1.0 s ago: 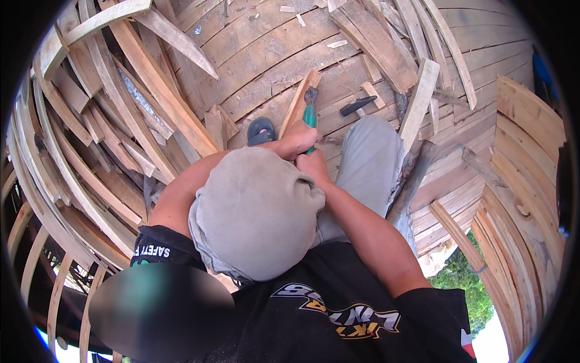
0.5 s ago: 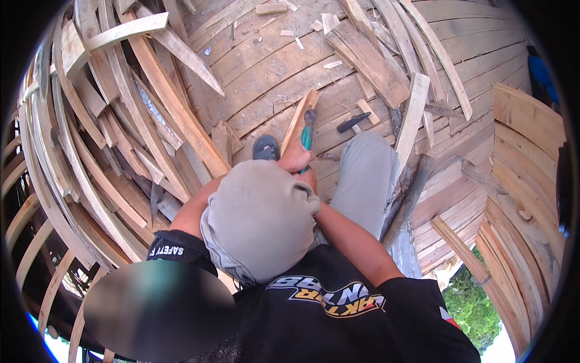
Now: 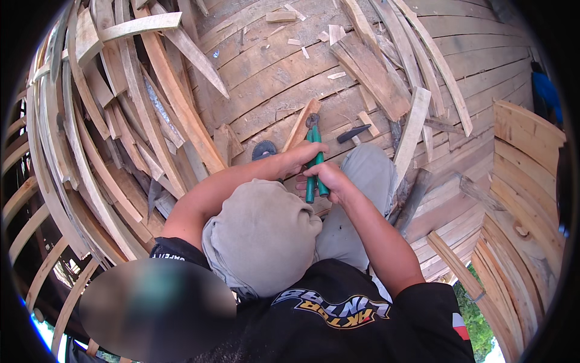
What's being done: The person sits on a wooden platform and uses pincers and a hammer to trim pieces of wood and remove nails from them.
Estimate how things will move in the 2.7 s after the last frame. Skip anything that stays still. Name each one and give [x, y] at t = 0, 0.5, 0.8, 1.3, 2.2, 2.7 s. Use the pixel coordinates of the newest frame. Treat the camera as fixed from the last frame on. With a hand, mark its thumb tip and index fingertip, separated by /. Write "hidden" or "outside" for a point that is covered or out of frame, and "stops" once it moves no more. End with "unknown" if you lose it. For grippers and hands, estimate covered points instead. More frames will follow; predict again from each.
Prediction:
left hand: [326, 151]/[322, 157] [327, 152]/[322, 156] [323, 155]/[319, 159] [317, 162]/[311, 164] [316, 165]/[308, 162] [312, 165]/[303, 159]
right hand: [306, 173]/[301, 172] [307, 168]/[305, 171] [303, 171]/[302, 174] [301, 180]/[297, 182] [302, 180]/[296, 183] [294, 176]/[291, 183]

